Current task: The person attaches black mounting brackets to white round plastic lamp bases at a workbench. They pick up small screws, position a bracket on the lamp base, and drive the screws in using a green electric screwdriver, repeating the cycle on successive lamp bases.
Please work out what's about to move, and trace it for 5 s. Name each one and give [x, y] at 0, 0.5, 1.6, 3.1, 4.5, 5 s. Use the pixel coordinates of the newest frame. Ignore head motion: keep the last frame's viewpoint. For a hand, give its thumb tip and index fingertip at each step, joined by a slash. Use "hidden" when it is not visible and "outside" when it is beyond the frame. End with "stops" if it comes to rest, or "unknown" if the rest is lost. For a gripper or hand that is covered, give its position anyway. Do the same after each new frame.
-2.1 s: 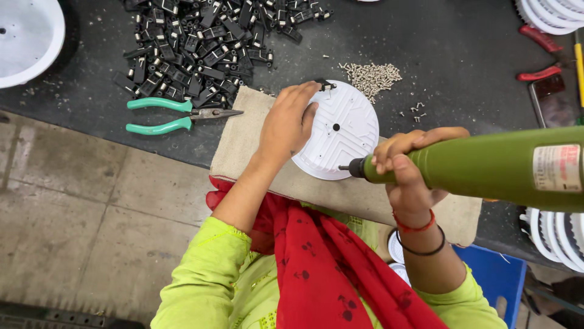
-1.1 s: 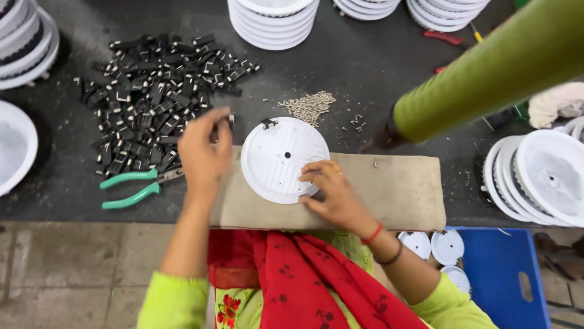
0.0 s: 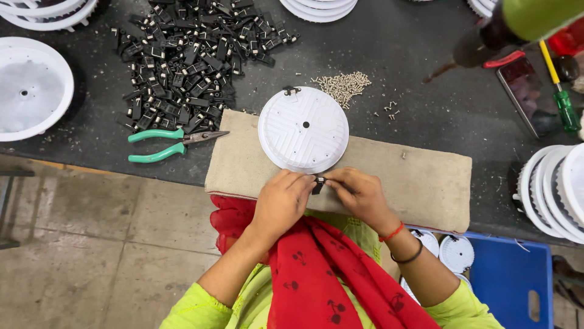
black mounting bracket: [318, 184] [321, 179] [326, 165] stops
left hand: [311, 186]/[311, 179] [314, 180]/[313, 180] [324, 159]/[312, 148] [330, 167]/[321, 167] [328, 168]/[318, 166] [327, 165]/[318, 163]
right hand: [330, 183]/[329, 175] [335, 179]/[331, 176] [318, 173]/[334, 177] [353, 111]/[347, 104] [349, 105]/[348, 100] [355, 107]/[351, 103]

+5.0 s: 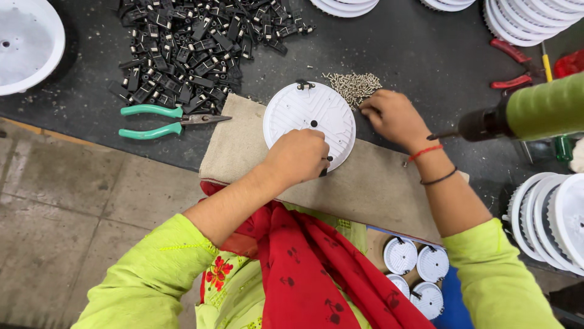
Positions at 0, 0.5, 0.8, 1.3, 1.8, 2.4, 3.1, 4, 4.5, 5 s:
green electric screwdriver: [534, 111] [534, 111] [534, 111] [534, 111] [465, 136] [455, 147] [454, 121] [543, 114] [542, 98] [542, 98]
small silver screw: [360, 109] [331, 160] [332, 156] [334, 160] [334, 160] [337, 164] [334, 162] hidden hidden hidden
left hand: [325, 163]/[316, 160] [326, 163]/[317, 158] [325, 162]/[317, 157] [324, 162]/[318, 158] [327, 164]/[322, 164] [328, 164]/[324, 165] [330, 168]/[323, 167] [324, 168]/[319, 148] [329, 166]/[319, 151] [330, 175]/[321, 165]
right hand: [360, 108]/[356, 104] [340, 165]/[337, 158] [339, 162]/[337, 155] [452, 117]/[463, 106] [408, 127]/[422, 121] [384, 138]/[405, 133] [389, 132]/[403, 119] [472, 127]/[482, 95] [403, 147]/[389, 136] [349, 168]/[343, 163]

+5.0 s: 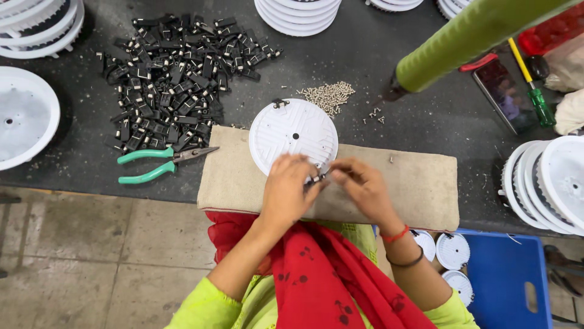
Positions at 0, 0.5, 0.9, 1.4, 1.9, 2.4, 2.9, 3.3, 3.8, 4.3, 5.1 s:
black mounting bracket: [316, 180] [313, 191] [314, 194] [314, 194] [322, 202] [314, 179] [315, 175] [317, 176] [319, 177] [320, 176] [323, 171]
small silver screw: hidden hidden hidden hidden hidden hidden hidden hidden [390, 126] [328, 168] [325, 165]
left hand: [323, 183]/[313, 175] [321, 194]/[312, 191] [326, 199]/[316, 193] [305, 190]/[311, 196] [310, 199]/[305, 196] [308, 168]/[302, 158] [313, 173]/[306, 173] [316, 175]/[308, 175] [317, 176]/[309, 176] [319, 176]/[310, 174] [321, 170]/[312, 169]
right hand: [341, 173]/[335, 169] [324, 193]/[323, 183] [339, 180]/[343, 176] [322, 200]/[323, 209] [322, 205]/[330, 205] [314, 192]/[324, 190] [392, 165]/[393, 159] [390, 125]/[386, 119] [392, 127]/[389, 122] [337, 171]/[335, 163] [345, 173]/[341, 164]

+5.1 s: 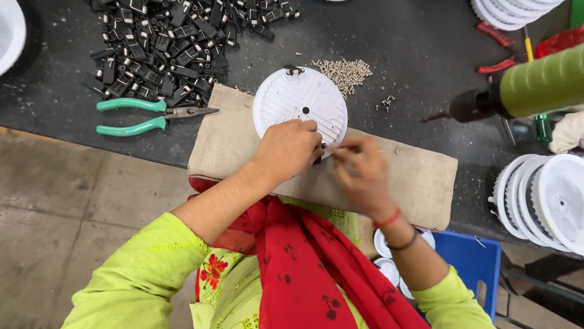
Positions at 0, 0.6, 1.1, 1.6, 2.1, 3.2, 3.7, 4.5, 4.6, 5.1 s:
green electric screwdriver: [529, 90] [493, 116] [464, 141] [458, 146] [449, 139] [527, 82] stops
white round lamp base: [301, 113] [302, 114] [303, 114] [303, 114] [306, 117] [295, 126] [298, 127] [301, 124] stops
black mounting bracket: [320, 153] [323, 154] [326, 153] [327, 153] [332, 155] [317, 159] [324, 160] stops
left hand: [319, 151]/[310, 149] [321, 153]/[311, 150] [323, 153]/[315, 150] [326, 154]/[318, 150] [329, 158]/[322, 155] [318, 166]/[302, 125] [324, 168]/[308, 127] [322, 169]/[316, 126] stops
right hand: [346, 157]/[344, 148] [563, 123]/[523, 69] [534, 183]/[477, 114] [514, 191]/[473, 115] [432, 134]/[451, 106] [453, 128]/[420, 112] [384, 111]/[383, 104] [329, 166]/[329, 155] [328, 163]/[329, 154] [333, 165]/[331, 158]

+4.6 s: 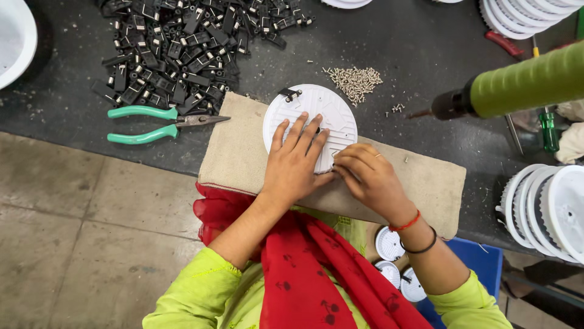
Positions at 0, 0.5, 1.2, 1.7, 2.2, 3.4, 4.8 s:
green electric screwdriver: [516, 87] [516, 87] [475, 147] [469, 163] [468, 168] [487, 138] [508, 42]
white round lamp base: [310, 129] [310, 128] [312, 129] [313, 129] [314, 129] [311, 127] [318, 154]
black mounting bracket: [336, 171] [335, 168] [342, 162] [344, 163] [347, 164] [341, 161] [337, 157]
left hand: [330, 174]/[325, 130] [331, 173]/[325, 130] [341, 172]/[327, 129] [342, 174]/[329, 130] [344, 175]/[330, 131] [338, 187]/[335, 150] [325, 187]/[337, 134]
right hand: [337, 169]/[338, 160] [342, 171]/[340, 165] [443, 134]/[474, 116] [426, 148]/[457, 135] [431, 152]/[463, 139] [473, 128]/[492, 113] [342, 143]/[347, 151]

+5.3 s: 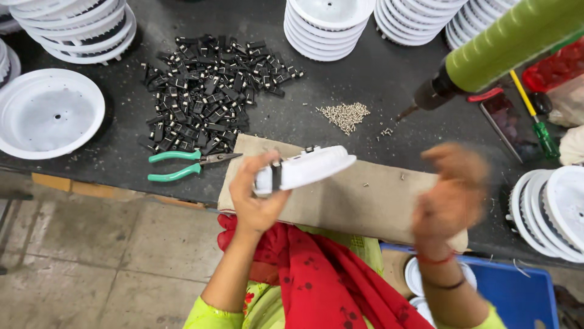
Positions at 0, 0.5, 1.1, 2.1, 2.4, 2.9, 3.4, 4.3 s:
green electric screwdriver: [502, 48] [492, 111] [496, 151] [471, 183] [469, 199] [469, 213] [471, 220] [464, 214]
white round lamp base: [304, 169] [302, 192] [305, 177] [321, 182] [324, 183] stops
black mounting bracket: [276, 175] [281, 222] hidden [300, 153] [303, 157] [308, 159] [313, 164] [313, 162]
left hand: [290, 181]/[280, 153] [270, 222]/[294, 205] [281, 168]/[271, 150] [303, 155]/[302, 144] [306, 157]/[306, 147] [308, 161]/[309, 149] stops
right hand: [423, 190]/[446, 153] [546, 121]/[503, 78] outside/[514, 119] [565, 233]/[455, 174] [572, 252]/[458, 186] outside/[473, 194] outside/[487, 193] [575, 247]/[473, 192]

